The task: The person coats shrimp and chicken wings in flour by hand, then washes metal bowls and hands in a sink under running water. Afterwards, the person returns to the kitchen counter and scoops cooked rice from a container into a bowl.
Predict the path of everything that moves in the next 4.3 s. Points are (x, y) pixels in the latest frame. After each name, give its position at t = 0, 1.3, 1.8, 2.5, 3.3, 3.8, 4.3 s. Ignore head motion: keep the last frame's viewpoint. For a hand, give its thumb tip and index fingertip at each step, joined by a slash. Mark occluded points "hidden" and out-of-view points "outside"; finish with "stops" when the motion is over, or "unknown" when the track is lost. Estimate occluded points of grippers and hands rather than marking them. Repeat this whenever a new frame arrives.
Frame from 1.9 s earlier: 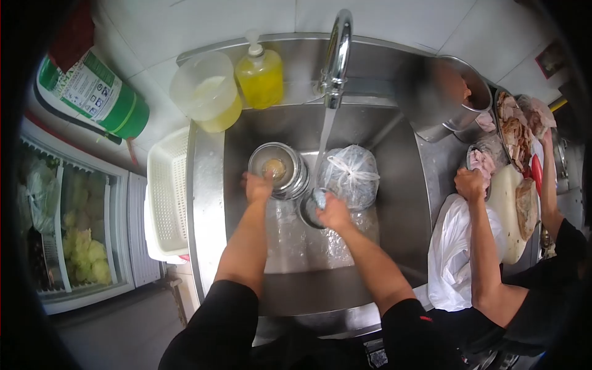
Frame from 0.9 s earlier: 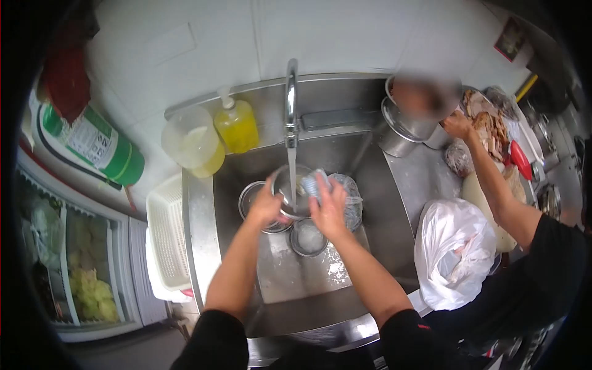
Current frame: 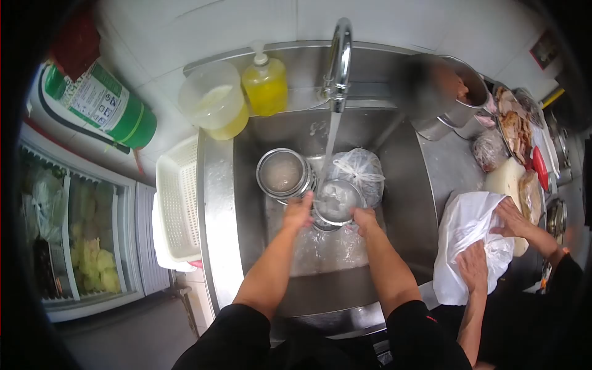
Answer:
blue-green sponge: hidden hidden (323, 211) (345, 157) (323, 206) (321, 150) (316, 200)
small steel bowl: (337, 201) (335, 171) (328, 207) (287, 219) stops
small steel bowl: (282, 172) (282, 172) (293, 167) (298, 160) (295, 170) (318, 175) (326, 187)
left hand: (308, 193)/(299, 203) (311, 164)/(306, 161) (286, 172)/(262, 170) (280, 157)/(274, 140) (285, 175)/(268, 173) (314, 166)/(305, 156) (316, 167)/(310, 171)
right hand: (346, 206)/(356, 205) (311, 194)/(309, 181) (323, 224)/(330, 208) (338, 164)/(348, 155) (320, 219)/(331, 208) (322, 165)/(328, 146) (314, 213)/(321, 198)

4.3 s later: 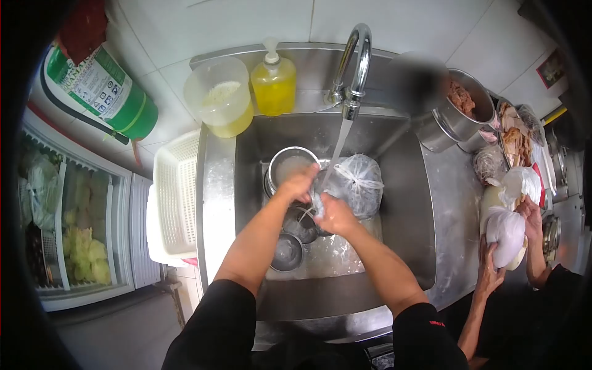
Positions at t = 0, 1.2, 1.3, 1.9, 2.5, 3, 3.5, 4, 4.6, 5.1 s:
blue-green sponge: (317, 204) (312, 205) (320, 207) (346, 159) (331, 183) (320, 201) (344, 217) (349, 212) (359, 220) (342, 161)
small steel bowl: (328, 192) (321, 221) (321, 221) hidden hidden hidden hidden hidden hidden hidden
small steel bowl: (291, 168) (328, 188) (334, 188) (320, 222) (320, 222) (320, 222) hidden hidden hidden hidden
steel mixing bowl: hidden (288, 169) (288, 169) (324, 157) (325, 180) (335, 179) (318, 221) stops
steel mixing bowl: hidden hidden hidden hidden (285, 173) (285, 173) (289, 175) (292, 179) (289, 180) (348, 184)
left hand: (319, 172)/(312, 175) (311, 182)/(310, 171) (303, 171)/(297, 162) (300, 160)/(305, 131) (312, 187)/(312, 167) (327, 174)/(332, 159) (300, 185)/(287, 173) (282, 156)/(281, 154) (292, 163)/(291, 155) (328, 174)/(321, 170)
right hand: (314, 217)/(321, 202) (312, 212)/(316, 201) (319, 220)/(326, 206) (343, 170)/(356, 156) (328, 196)/(328, 189) (320, 200)/(320, 189) (344, 213)/(347, 209) (350, 205)/(352, 203) (362, 213)/(362, 210) (327, 178)/(340, 159)

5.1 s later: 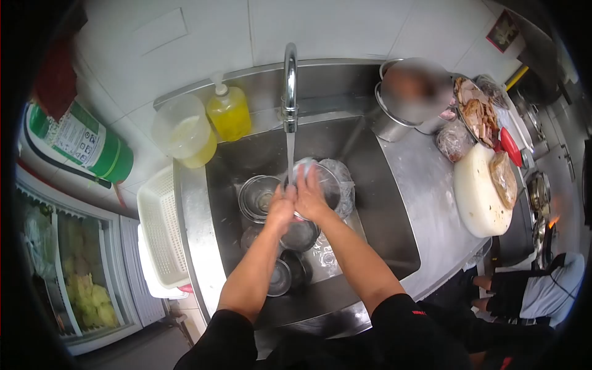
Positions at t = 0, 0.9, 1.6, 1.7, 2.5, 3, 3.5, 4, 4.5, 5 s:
blue-green sponge: (303, 169) (314, 224) (317, 174) (305, 158) (194, 132) hidden hidden hidden hidden hidden
steel mixing bowl: (314, 190) (294, 222) (294, 229) (294, 229) (294, 229) (290, 230) (280, 190) (268, 193) (250, 181) (199, 199)
steel mixing bowl: (261, 197) (261, 197) (293, 173) (310, 183) (301, 197) (270, 195) (271, 186) (264, 190) (244, 172) hidden
left hand: (291, 184)/(286, 181) (289, 203)/(288, 193) (279, 186)/(274, 160) (291, 181)/(283, 169) (279, 182)/(279, 180) (263, 195)/(273, 178) (275, 197)/(258, 177) (257, 197)/(272, 172) (233, 190)/(226, 161) (192, 219)/(182, 205)
right hand: (293, 187)/(302, 168) (313, 230)/(315, 221) (316, 181)/(324, 166) (299, 179)/(304, 164) (218, 146)/(227, 125) (307, 225)/(311, 222) (286, 166)/(293, 154) (313, 259)/(314, 252) (285, 167)/(277, 150) (275, 182)/(281, 176)

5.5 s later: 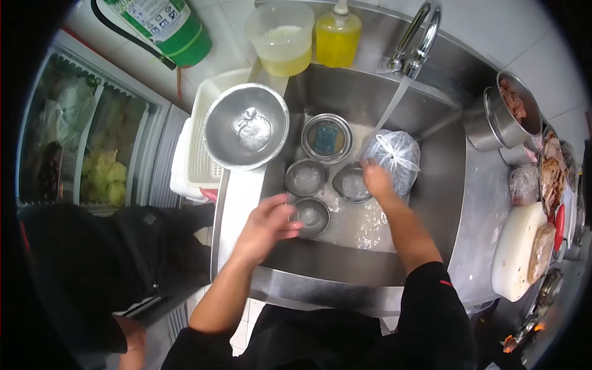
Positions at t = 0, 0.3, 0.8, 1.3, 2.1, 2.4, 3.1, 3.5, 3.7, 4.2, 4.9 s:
small steel bowl: (310, 217) (310, 217) (310, 217) (310, 217) (310, 217) (310, 217) (310, 217) (310, 217) (310, 217) (310, 217) (353, 165)
small steel bowl: hidden (360, 185) (360, 185) (360, 185) (360, 185) (360, 185) (360, 185) (356, 183) (349, 181) (359, 153) (334, 136)
small steel bowl: hidden hidden (353, 183) (358, 166) (346, 146) (365, 152) (350, 143) (379, 145) (348, 141) hidden hidden
steel mixing bowl: (353, 182) (362, 142) (348, 109) (244, 130) stops
left hand: (289, 204)/(285, 197) (352, 149)/(345, 150) (307, 117)/(330, 79) (329, 190)/(310, 158) (330, 142)/(333, 118) (368, 156)/(348, 131) (334, 142)/(334, 115) (355, 141)/(371, 118) (340, 138)/(358, 113) (351, 159)/(338, 134) (310, 148)/(312, 115)
right hand: (363, 173)/(367, 166) (381, 147)/(383, 149) (362, 184)/(376, 177) (370, 159)/(371, 151) (367, 160)/(364, 147) (378, 136)/(385, 128) (370, 145)/(367, 125) (374, 177)/(378, 176) (365, 184)/(366, 177) (376, 135)/(382, 135) (366, 156)/(362, 146)

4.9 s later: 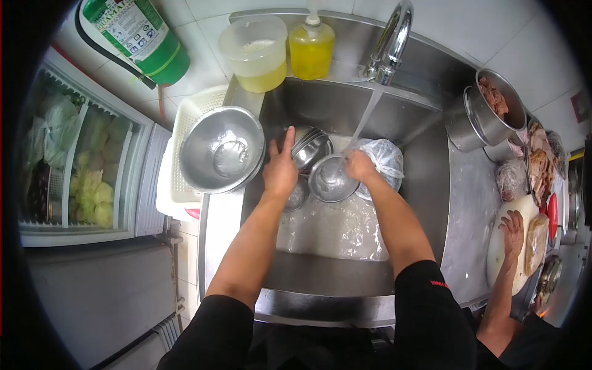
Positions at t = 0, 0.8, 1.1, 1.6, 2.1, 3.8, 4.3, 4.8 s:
small steel bowl: (333, 178) (323, 152) (317, 146) (330, 149) hidden hidden hidden hidden
small steel bowl: (296, 193) (295, 195) (323, 189) (373, 154) (350, 167) hidden hidden hidden
steel mixing bowl: (222, 149) (222, 149) (222, 149) (222, 149) (222, 149) hidden outside outside
left hand: (289, 163)/(289, 129) (298, 157)/(302, 128) (292, 154)/(296, 120) (303, 158)/(295, 122) (325, 175)/(308, 140) unknown
right hand: (347, 167)/(343, 157) (297, 184)/(308, 182) (328, 183)/(326, 176) (355, 146)/(347, 144) (367, 148)/(346, 144) unknown

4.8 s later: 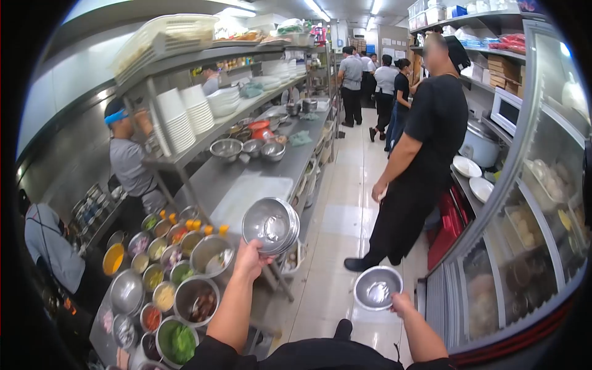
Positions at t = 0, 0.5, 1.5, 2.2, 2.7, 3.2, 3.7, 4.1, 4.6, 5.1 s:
small steel bowl: (270, 225) (250, 183) (271, 151) (271, 151) (276, 151) (280, 139) stops
steel mixing bowl: (378, 288) (326, 187) (258, 135) (249, 150) (250, 140) stops
left hand: (259, 246)/(259, 234) (248, 190)/(243, 189) (251, 145)/(246, 147) (244, 160)/(245, 161) (249, 147)/(243, 152) (250, 141)/(243, 145) (292, 71)/(289, 67) (288, 57)/(286, 52) (290, 60)/(289, 53) (308, 107)/(303, 109)
right hand: (390, 294)/(390, 290) (338, 185)/(337, 186) (264, 130)/(260, 135) (295, 123)/(291, 126) (291, 149)/(285, 148) (301, 113)/(298, 110) (294, 58)/(294, 53) (293, 56)/(293, 52) (295, 62)/(296, 54) (308, 84)/(309, 81)

